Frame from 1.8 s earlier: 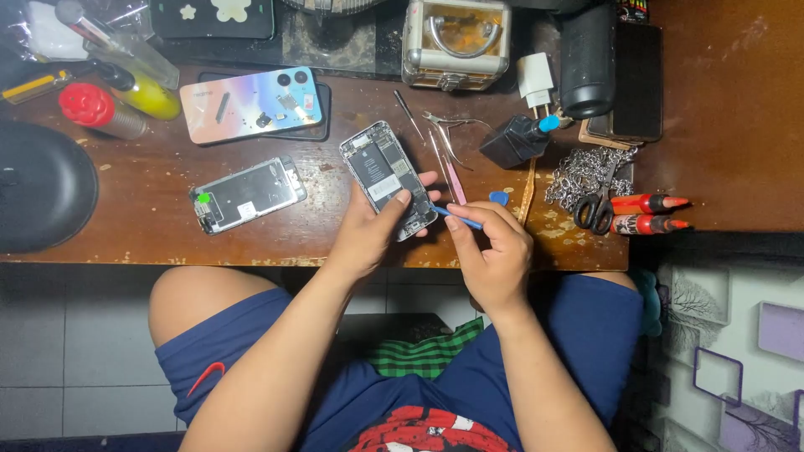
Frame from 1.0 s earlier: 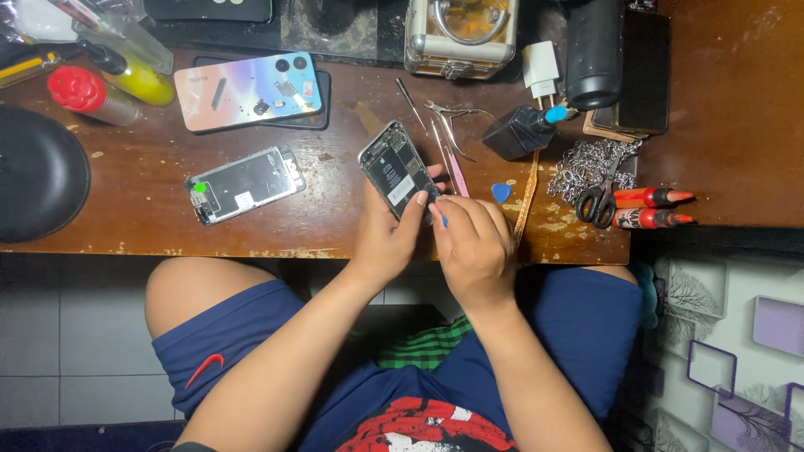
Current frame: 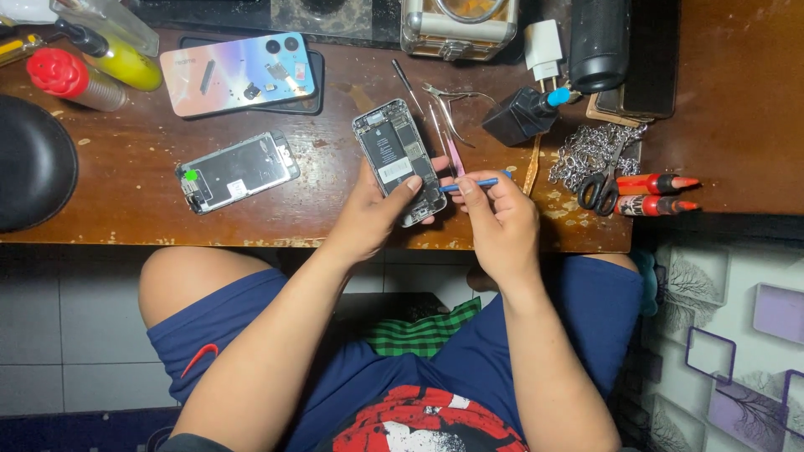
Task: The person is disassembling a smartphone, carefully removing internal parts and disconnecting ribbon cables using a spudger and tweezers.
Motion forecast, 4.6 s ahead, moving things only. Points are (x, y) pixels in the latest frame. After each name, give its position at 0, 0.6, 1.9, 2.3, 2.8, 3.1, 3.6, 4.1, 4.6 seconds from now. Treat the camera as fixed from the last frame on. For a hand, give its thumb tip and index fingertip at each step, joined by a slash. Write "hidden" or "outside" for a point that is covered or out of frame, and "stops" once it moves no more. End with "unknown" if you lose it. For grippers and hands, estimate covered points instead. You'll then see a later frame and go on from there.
opened smartphone with exposed battery: (400, 162) (411, 172) (425, 187) (420, 184) (418, 181) (418, 182) (415, 177) (409, 173) (393, 163)
blue plastic spudger: (471, 185) (481, 184) (485, 184) (480, 184) (481, 184) (482, 183) (477, 184) (489, 185) (462, 205)
left hand: (424, 176)/(411, 152) (430, 191)/(417, 161) (446, 208)/(442, 174) (430, 207)/(431, 177) (439, 204)/(437, 174) (438, 202)/(436, 174) (432, 200)/(429, 170) (429, 192)/(427, 165) (414, 177)/(410, 149)
right hand: (467, 180)/(460, 181) (479, 178)/(468, 173) (487, 172)/(470, 178) (484, 172)/(465, 177) (484, 175)/(471, 177) (487, 174)/(469, 175) (482, 175)/(465, 175) (495, 177)/(485, 173) (468, 197)/(458, 198)

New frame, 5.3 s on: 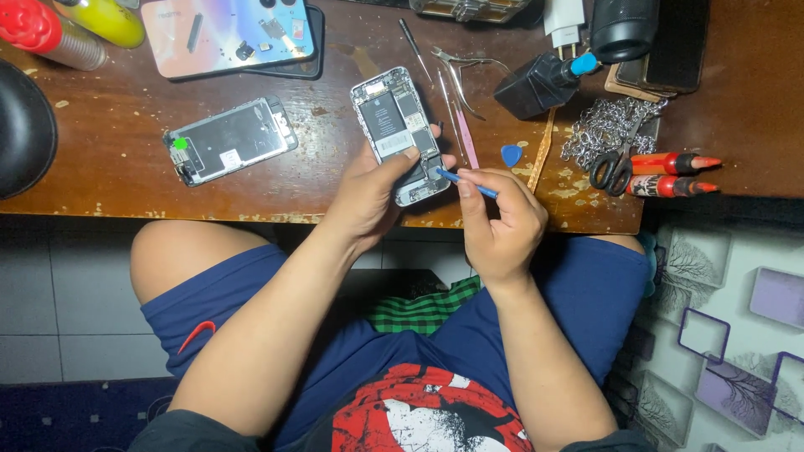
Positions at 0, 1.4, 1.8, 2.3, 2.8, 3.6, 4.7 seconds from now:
opened smartphone with exposed battery: (400, 136) (395, 141) (395, 141) (395, 139) (375, 126) (372, 125) (394, 137)
blue plastic spudger: (466, 183) (454, 182) (454, 181) (455, 179) (508, 191) (454, 150) (454, 150)
pink tweezers: (462, 124) (462, 124) (462, 124) (462, 124) (462, 124) (470, 124) (454, 171)
left hand: (423, 150)/(418, 122) (419, 155)/(408, 129) (419, 154)/(409, 127) (419, 153)/(409, 126) (399, 141)/(381, 111) (394, 138)/(377, 105) (418, 149)/(410, 121)
right hand: (468, 176)/(462, 174) (446, 170)/(448, 170) (445, 171)/(449, 170) (448, 171)/(451, 169) (499, 173)/(485, 181) (476, 141)/(481, 139) (458, 173)/(453, 170)

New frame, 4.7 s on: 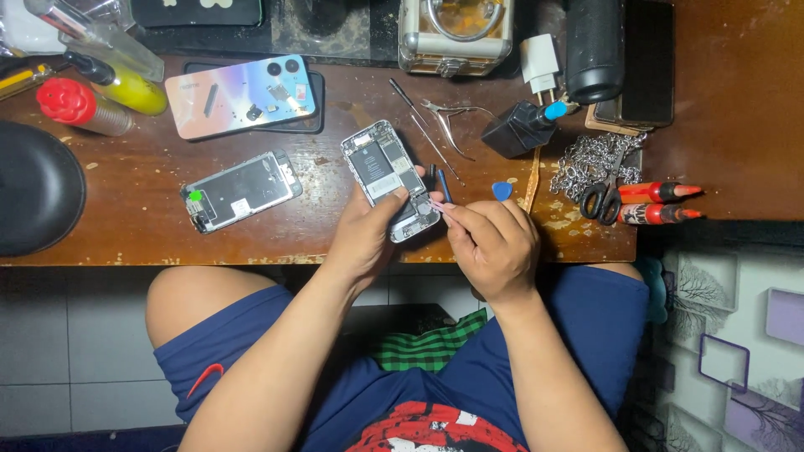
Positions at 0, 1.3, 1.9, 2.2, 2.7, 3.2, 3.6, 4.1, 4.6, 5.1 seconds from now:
opened smartphone with exposed battery: (391, 181) (390, 179) (389, 179) (387, 177) (385, 175) (384, 173) (383, 173) (386, 175) (385, 174) (373, 167)
pink tweezers: (445, 211) (443, 209) (443, 207) (444, 207) (436, 216) (425, 219) (435, 209) (437, 207) (435, 208) (437, 217)
left hand: (413, 191)/(406, 165) (406, 189)/(398, 165) (405, 188)/(394, 164) (413, 186)/(402, 160) (406, 185)/(401, 158) (404, 187)/(398, 160) (403, 185)/(398, 158) (404, 186)/(401, 162) (402, 185)/(406, 160) (392, 177)/(391, 154)
right hand: (451, 212)/(446, 210) (452, 212)/(442, 210) (447, 209)/(441, 205) (451, 209)/(449, 202) (440, 213)/(438, 215) (429, 218)/(427, 221) (447, 209)/(442, 211) (447, 211)/(438, 209) (447, 214)/(439, 206) (449, 217)/(446, 214)

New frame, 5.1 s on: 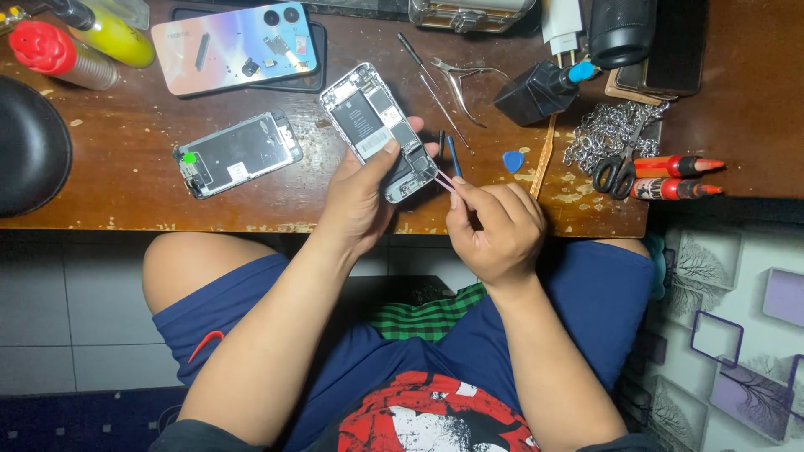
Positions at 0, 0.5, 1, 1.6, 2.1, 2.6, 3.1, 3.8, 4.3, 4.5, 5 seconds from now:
opened smartphone with exposed battery: (378, 132) (391, 139) (394, 141) (372, 127) (370, 128) (371, 130) (372, 131) (382, 134) (385, 139) (386, 137) (400, 144)
blue plastic spudger: (455, 159) (455, 159) (455, 159) (455, 159) (457, 160) (482, 180) (455, 201) (461, 190) (469, 189) (466, 189) (459, 187)
pink tweezers: (450, 186) (461, 194) (464, 192) (493, 153) (485, 151) stops
left hand: (399, 143)/(398, 118) (414, 152)/(410, 127) (419, 156)/(416, 129) (394, 139)/(388, 113) (391, 140)/(385, 115) (391, 140)/(385, 114) (392, 142)/(384, 116) (404, 150)/(393, 122) (405, 150)/(401, 123) (404, 148)/(401, 122) (415, 166)/(412, 132)
right hand: (459, 188)/(456, 184) (463, 188)/(458, 194) (469, 189)/(468, 193) (498, 157)/(500, 151) (468, 168)/(466, 150) (475, 182)/(493, 174) (455, 195)/(459, 199) (453, 182)/(463, 191) (467, 180)/(474, 186) (464, 183)/(471, 187) (449, 182)/(450, 181)

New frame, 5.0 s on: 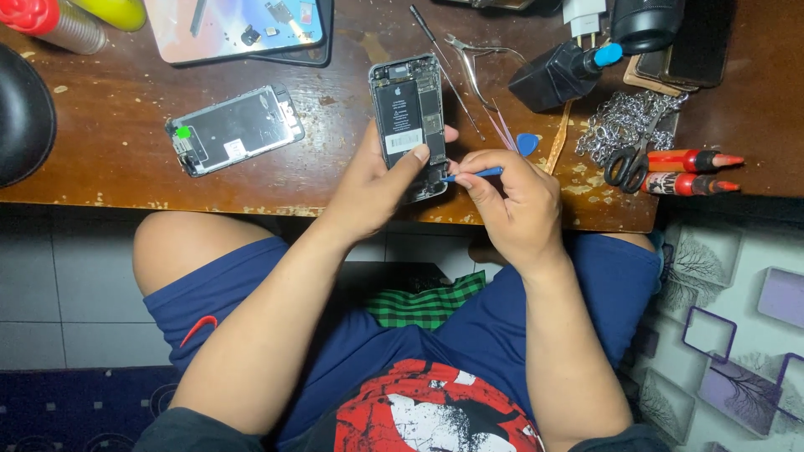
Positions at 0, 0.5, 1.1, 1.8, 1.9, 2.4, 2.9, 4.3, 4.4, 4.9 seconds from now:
opened smartphone with exposed battery: (408, 127) (399, 121) (387, 115) (387, 114) (386, 114) (384, 117) (386, 115) (388, 115) (386, 115) (406, 130)
blue plastic spudger: (472, 175) (492, 171) (481, 192) (448, 200) (447, 199) (446, 191) (455, 191) (450, 203) (447, 202) (470, 192)
left hand: (424, 150)/(422, 114) (419, 139)/(416, 107) (410, 131)/(409, 101) (411, 132)/(407, 103) (412, 132)/(405, 102) (409, 133)/(395, 101) (409, 133)/(398, 100) (410, 136)/(409, 98) (408, 138)/(410, 100) (424, 149)/(423, 115)
right hand: (460, 169)/(461, 167) (493, 161)/(494, 166) (476, 187)/(486, 189) (435, 195)/(444, 195) (433, 192)/(443, 193) (437, 181)/(442, 191) (444, 184)/(452, 191) (440, 203)/(443, 204) (433, 206)/(444, 205) (464, 191)/(468, 185)

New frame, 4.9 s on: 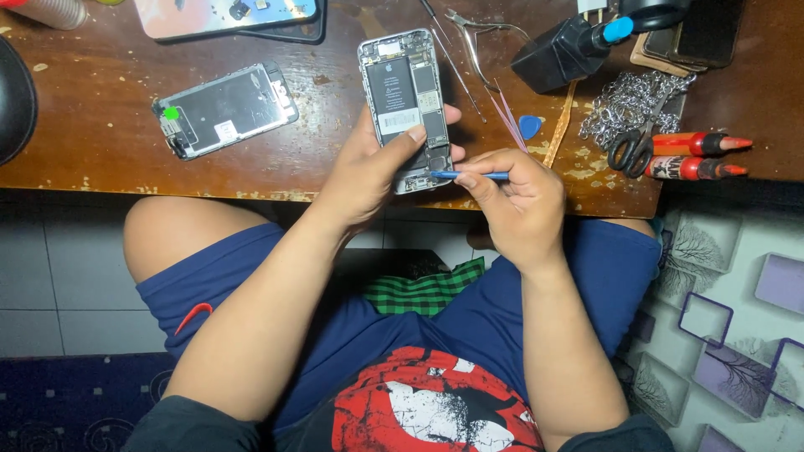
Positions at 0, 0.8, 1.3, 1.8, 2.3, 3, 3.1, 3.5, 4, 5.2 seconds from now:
opened smartphone with exposed battery: (404, 110) (399, 105) (377, 86) (375, 88) (380, 91) (341, 70) (351, 70) (372, 92) stops
blue plastic spudger: (471, 176) (465, 183) (485, 145) (466, 118) stops
small black screwdriver: hidden hidden hidden hidden hidden (443, 141) (481, 110) (463, 134) (458, 139) (443, 136)
left hand: (423, 131)/(422, 95) (417, 124)/(415, 87) (399, 106)/(396, 69) (399, 111)/(387, 68) (402, 112)/(393, 73) (365, 80)/(347, 42) (377, 86)/(359, 46) (395, 105)/(386, 72) (394, 110)/(388, 76) (398, 107)/(387, 81)
right hand: (464, 175)/(468, 168) (452, 180)/(462, 178) (482, 140)/(482, 142) (428, 160)/(429, 137) (433, 157)/(427, 155) (452, 148)/(456, 142) (475, 131)/(505, 89) (451, 142)/(484, 113) (450, 147)/(477, 121) (444, 140)/(450, 128)

